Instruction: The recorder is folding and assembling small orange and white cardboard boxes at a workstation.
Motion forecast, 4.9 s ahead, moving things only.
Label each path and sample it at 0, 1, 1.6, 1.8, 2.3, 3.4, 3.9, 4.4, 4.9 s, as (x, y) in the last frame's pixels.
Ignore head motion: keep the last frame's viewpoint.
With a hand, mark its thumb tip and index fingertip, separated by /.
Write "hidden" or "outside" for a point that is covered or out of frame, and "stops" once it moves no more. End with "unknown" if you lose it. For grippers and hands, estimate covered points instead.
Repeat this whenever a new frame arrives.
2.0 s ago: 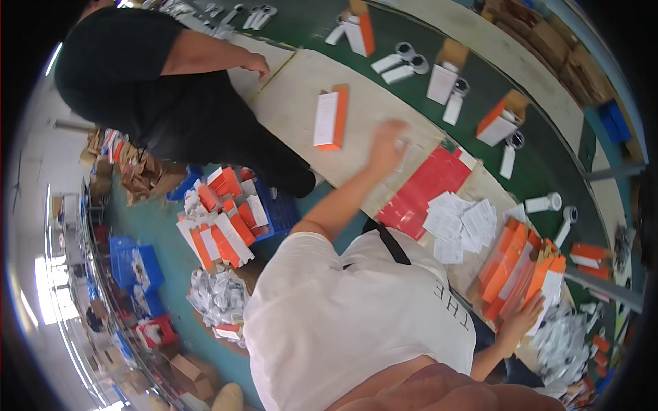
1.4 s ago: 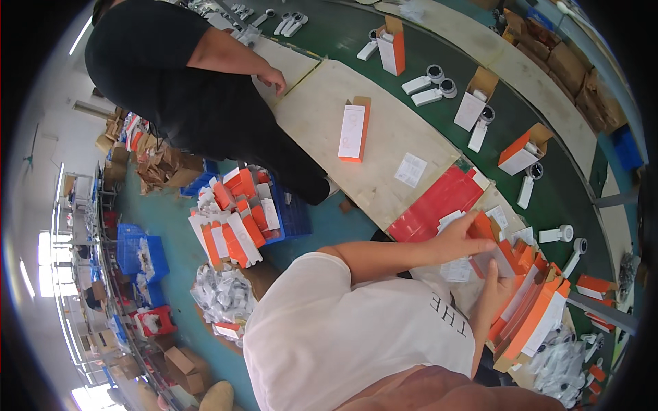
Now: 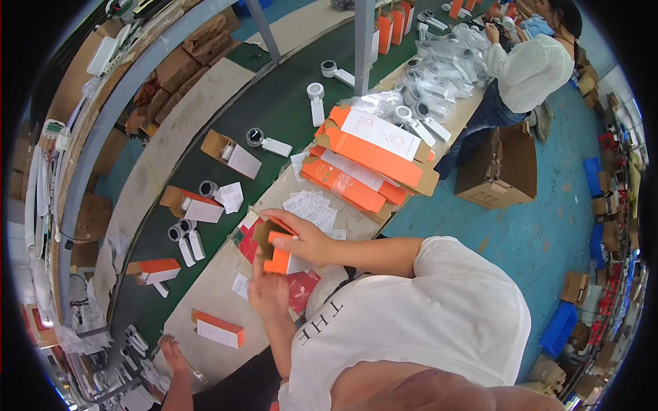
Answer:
orange and white cardboard box: (283, 252) (260, 292) (246, 323) (239, 325) (223, 336) (247, 323) (241, 317) (245, 317) (223, 342)
white printed leaflet: (230, 196) (230, 196) (230, 196) (230, 196) (230, 196) (258, 167) hidden hidden hidden
left hand: (268, 269)/(264, 244) (259, 294)/(244, 289) (270, 285)/(266, 278) (276, 284)/(264, 276) (249, 284)/(227, 272) (280, 320)/(259, 323) (291, 303)/(263, 300) (294, 306)/(270, 295) (216, 337)/(209, 346)
right hand: (276, 242)/(265, 212) (272, 280)/(248, 256) (276, 268)/(273, 276) (278, 278)/(256, 271) (265, 289)/(243, 259) (273, 166)/(271, 162) (274, 295)/(265, 297) (285, 320)/(273, 313) (354, 174)/(350, 150)

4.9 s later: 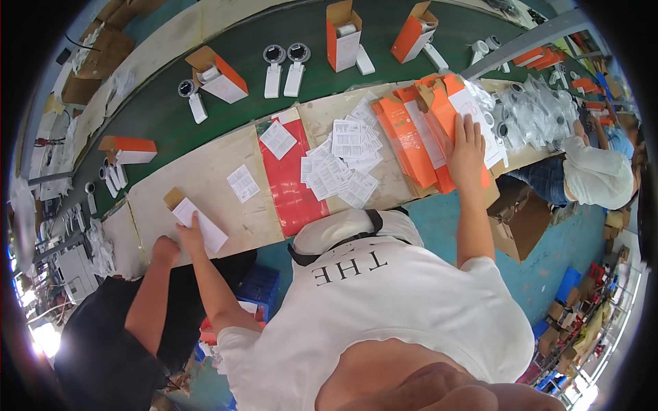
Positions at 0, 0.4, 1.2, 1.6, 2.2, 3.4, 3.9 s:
orange and white cardboard box: (198, 222) (119, 255) stops
orange and white cardboard box: (468, 118) (418, 151) (349, 175) (335, 177) (334, 183) (272, 184) (288, 192)
left hand: (194, 214)/(181, 220) (336, 157)/(327, 131) (326, 198)/(326, 160) (314, 193)/(298, 179) (323, 186)/(313, 172) (236, 195)/(247, 185) (278, 220)/(240, 202)
right hand: (451, 137)/(462, 117) (452, 159)/(448, 138) (346, 158)/(337, 131) (336, 158)/(323, 136) (330, 184)/(314, 170) (266, 182)/(250, 184) (299, 210)/(286, 199)

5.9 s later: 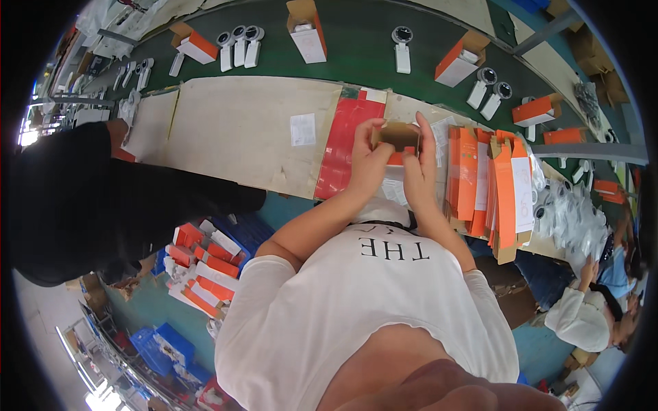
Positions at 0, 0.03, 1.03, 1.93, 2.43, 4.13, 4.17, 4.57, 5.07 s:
orange and white cardboard box: (396, 149) (398, 147) (373, 163) (292, 160) (339, 158) hidden hidden hidden hidden
orange and white cardboard box: hidden hidden hidden hidden hidden (379, 154) (374, 154) (366, 156) (369, 172)
white printed leaflet: (303, 129) (303, 129) (303, 129) (315, 138) hidden hidden hidden hidden hidden
left hand: (395, 146)/(385, 122) (394, 143)/(380, 120) (390, 166)/(390, 143) (262, 172)/(275, 169) (312, 148)/(323, 154) (363, 158)/(375, 132) (359, 155)/(366, 128) (355, 153)/(351, 137) (365, 166)/(369, 144)
right hand: (413, 142)/(423, 115) (412, 143)/(421, 116) (397, 156)/(390, 131) (328, 144)/(317, 138) (361, 189)/(347, 165) (384, 152)/(394, 117) (380, 154)/(389, 118) (389, 141)/(381, 112) (382, 164)/(371, 146)

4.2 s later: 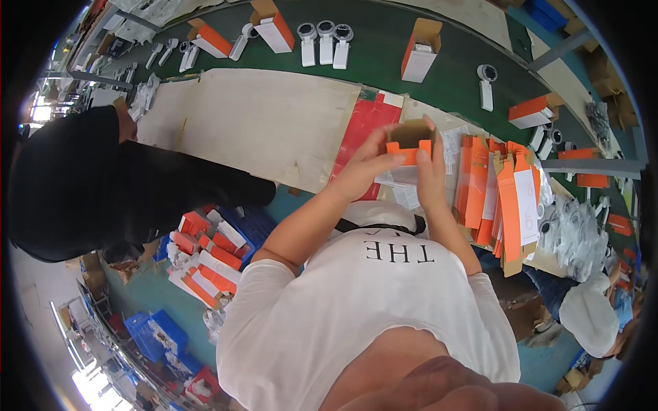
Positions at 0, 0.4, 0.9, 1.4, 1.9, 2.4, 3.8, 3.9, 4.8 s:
orange and white cardboard box: (409, 154) (401, 154) (403, 170) (394, 163) (350, 162) (352, 160) (378, 157) (391, 165) (158, 102)
left hand: (393, 154)/(401, 130) (390, 152)/(387, 136) (396, 166)/(401, 146) (388, 164)/(386, 130) (327, 145)/(343, 145) (328, 145)/(345, 144) (341, 159)/(347, 165) (359, 173)/(342, 157) (371, 128)/(368, 109)
right hand: (412, 156)/(423, 123) (421, 145)/(415, 117) (411, 166)/(403, 148) (417, 148)/(404, 131) (425, 167)/(430, 148) (428, 173)/(429, 155) (392, 186)/(382, 171) (399, 173)/(397, 165) (507, 215)/(521, 197)

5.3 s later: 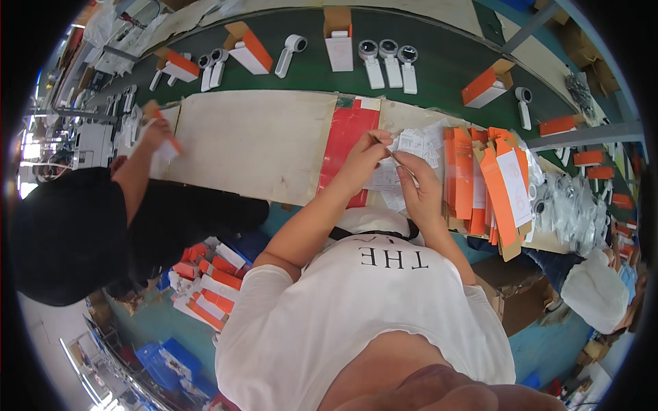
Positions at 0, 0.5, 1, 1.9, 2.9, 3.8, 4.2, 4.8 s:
orange and white cardboard box: (389, 164) (389, 158) (364, 169) (386, 176) (325, 160) (347, 171) (251, 158) (127, 153)
left hand: (385, 148)/(389, 135) (383, 156)/(376, 132) (367, 152)/(372, 148) (394, 187)/(394, 157) (298, 161)/(316, 162) (344, 192)/(337, 153) (251, 143)/(233, 142) (379, 154)/(382, 146)
right hand: (399, 171)/(403, 152) (402, 158)/(413, 129) (390, 158)/(382, 134) (401, 167)/(392, 150) (402, 157)/(399, 148) (355, 195)/(353, 187) (485, 197)/(499, 176) (501, 202)/(508, 185)

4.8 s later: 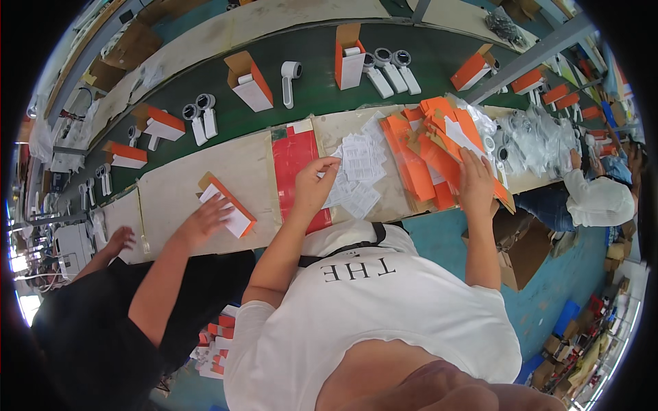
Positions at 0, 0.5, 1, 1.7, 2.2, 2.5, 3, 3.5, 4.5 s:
orange and white cardboard box: (452, 159) (418, 170) (327, 180) (309, 179) (324, 195) (321, 193) (290, 201) (288, 199) (278, 189)
white printed leaflet: hidden hidden hidden hidden hidden hidden hidden (355, 159) (296, 191)
left hand: (335, 166)/(336, 159) (355, 168)/(344, 140) (320, 175)/(324, 164) (305, 184)/(291, 171) (318, 187)/(314, 168) (319, 188)/(311, 165) (278, 191)/(260, 175) (264, 194)/(281, 186) (266, 191)/(280, 184)
right hand: (460, 166)/(461, 149) (437, 171)/(440, 160) (337, 183)/(334, 161) (321, 155)/(313, 133) (336, 172)/(327, 170) (327, 184)/(313, 163) (332, 175)/(324, 159) (363, 170)/(359, 156) (318, 221)/(304, 212)

